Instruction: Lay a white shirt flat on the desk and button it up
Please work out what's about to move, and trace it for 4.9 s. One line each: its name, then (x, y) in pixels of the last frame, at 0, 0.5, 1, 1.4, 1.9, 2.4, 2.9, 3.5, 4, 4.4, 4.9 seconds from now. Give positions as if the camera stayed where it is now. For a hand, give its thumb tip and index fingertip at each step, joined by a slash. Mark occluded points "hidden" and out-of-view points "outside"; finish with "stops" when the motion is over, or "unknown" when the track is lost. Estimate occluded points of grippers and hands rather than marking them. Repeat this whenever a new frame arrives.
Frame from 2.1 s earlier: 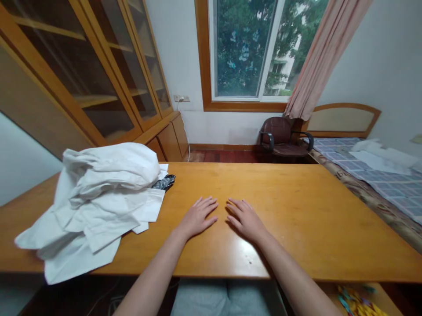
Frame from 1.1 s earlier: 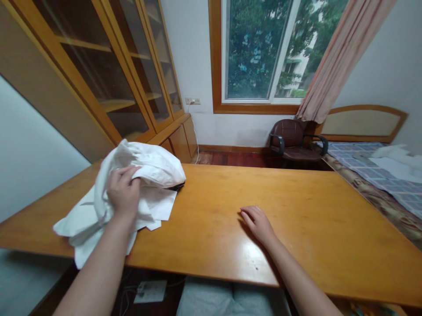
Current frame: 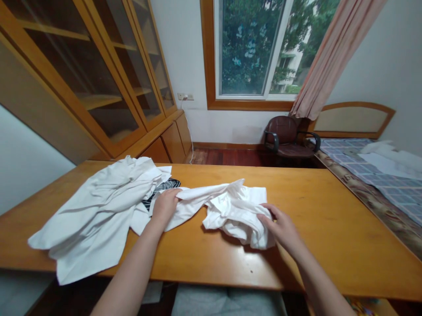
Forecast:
white button-up shirt: (232, 211) (253, 204) (249, 209) (244, 213) (234, 208) (238, 206) (230, 212) (233, 214) (244, 211) (256, 194) (270, 186)
left hand: (174, 198)/(182, 193) (168, 165)/(175, 161) (211, 226)/(213, 216) (187, 230)/(184, 237) (182, 213)/(181, 216) (163, 196)/(165, 192) (212, 238)/(211, 224) (225, 250)/(217, 214) (227, 251)/(223, 213) (238, 230)/(230, 200) (262, 210)/(248, 192)
right hand: (259, 215)/(258, 208) (293, 189)/(290, 185) (277, 217)/(282, 198) (284, 215)/(280, 203) (236, 226)/(236, 225) (266, 182)/(264, 188) (246, 218)/(242, 217) (230, 199)/(216, 193) (246, 190)/(249, 191) (284, 154)/(285, 158) (319, 143)/(320, 147)

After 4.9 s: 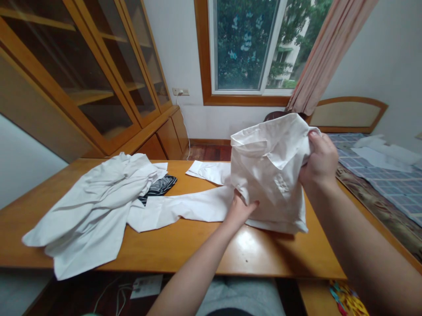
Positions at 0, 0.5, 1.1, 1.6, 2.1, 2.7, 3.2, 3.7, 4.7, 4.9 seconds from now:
white button-up shirt: (264, 180) (257, 190) (229, 210) (228, 214) (230, 216) (252, 223) (256, 220) (260, 218) (259, 221) (246, 218)
left hand: (257, 203)/(244, 186) (206, 174)/(207, 175) (175, 174)/(170, 182) (173, 184)/(169, 179) (182, 216)/(166, 192) (159, 204)/(150, 185) unknown
right hand: (310, 136)/(312, 140) (333, 148)/(334, 153) (280, 180)/(279, 172) (283, 187)/(280, 181) (280, 209)/(276, 205) (315, 190)/(326, 189) unknown

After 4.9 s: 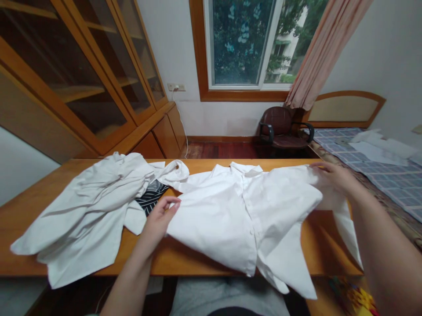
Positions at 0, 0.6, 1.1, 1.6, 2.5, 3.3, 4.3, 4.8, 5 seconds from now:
white button-up shirt: (247, 218) (233, 227) (235, 228) (235, 225) (230, 232) (225, 235) (224, 236) (224, 234) (224, 231)
left hand: (181, 204)/(179, 203) (172, 210)/(172, 208) (173, 249)/(179, 232) (174, 246)/(180, 226) (161, 249)/(168, 226) (207, 214)/(209, 201) (198, 232)/(194, 238) (216, 194)/(219, 188) (216, 199)/(220, 192)
right hand: (315, 168)/(311, 167) (264, 199)/(260, 193) (251, 200)/(250, 189) (278, 207)/(283, 215) (307, 267)/(290, 251) (234, 224)/(232, 205) (239, 225)/(235, 215) (228, 183)/(224, 179) (231, 185)/(229, 185)

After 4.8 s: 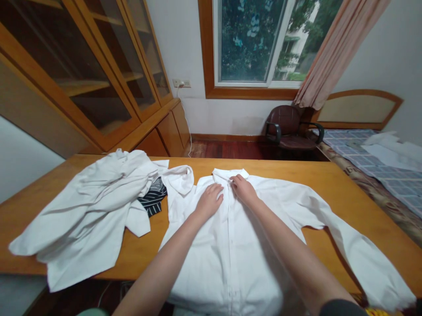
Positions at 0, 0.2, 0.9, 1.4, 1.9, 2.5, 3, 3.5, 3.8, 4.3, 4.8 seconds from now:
white button-up shirt: (229, 239) (229, 236) (230, 237) (226, 232) (226, 229) stops
left hand: (221, 196)/(225, 190) (221, 202)/(225, 194) (228, 188)/(231, 187) (224, 188)/(226, 187) stops
right hand: (234, 185)/(229, 181) (237, 187)/(235, 187) (238, 189)/(239, 181) (231, 186)/(229, 184) (232, 188)/(230, 189) (231, 186)/(231, 186) (231, 186)/(233, 184) (230, 187)/(231, 187) (230, 186)/(231, 187) (230, 186)/(231, 182) (229, 185)/(228, 186)

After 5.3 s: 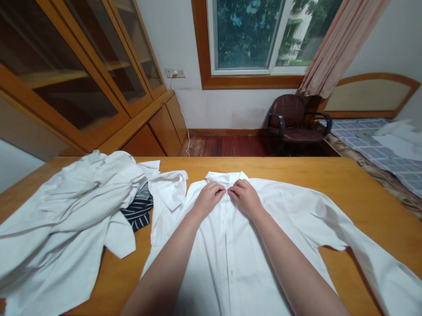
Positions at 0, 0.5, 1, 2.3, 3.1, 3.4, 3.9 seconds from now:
right hand: (228, 192)/(226, 193) (228, 192)/(227, 193) (237, 193)/(231, 192) (234, 193)/(231, 191) (232, 191)/(232, 189) (232, 190)/(234, 188) (231, 190)/(229, 192)

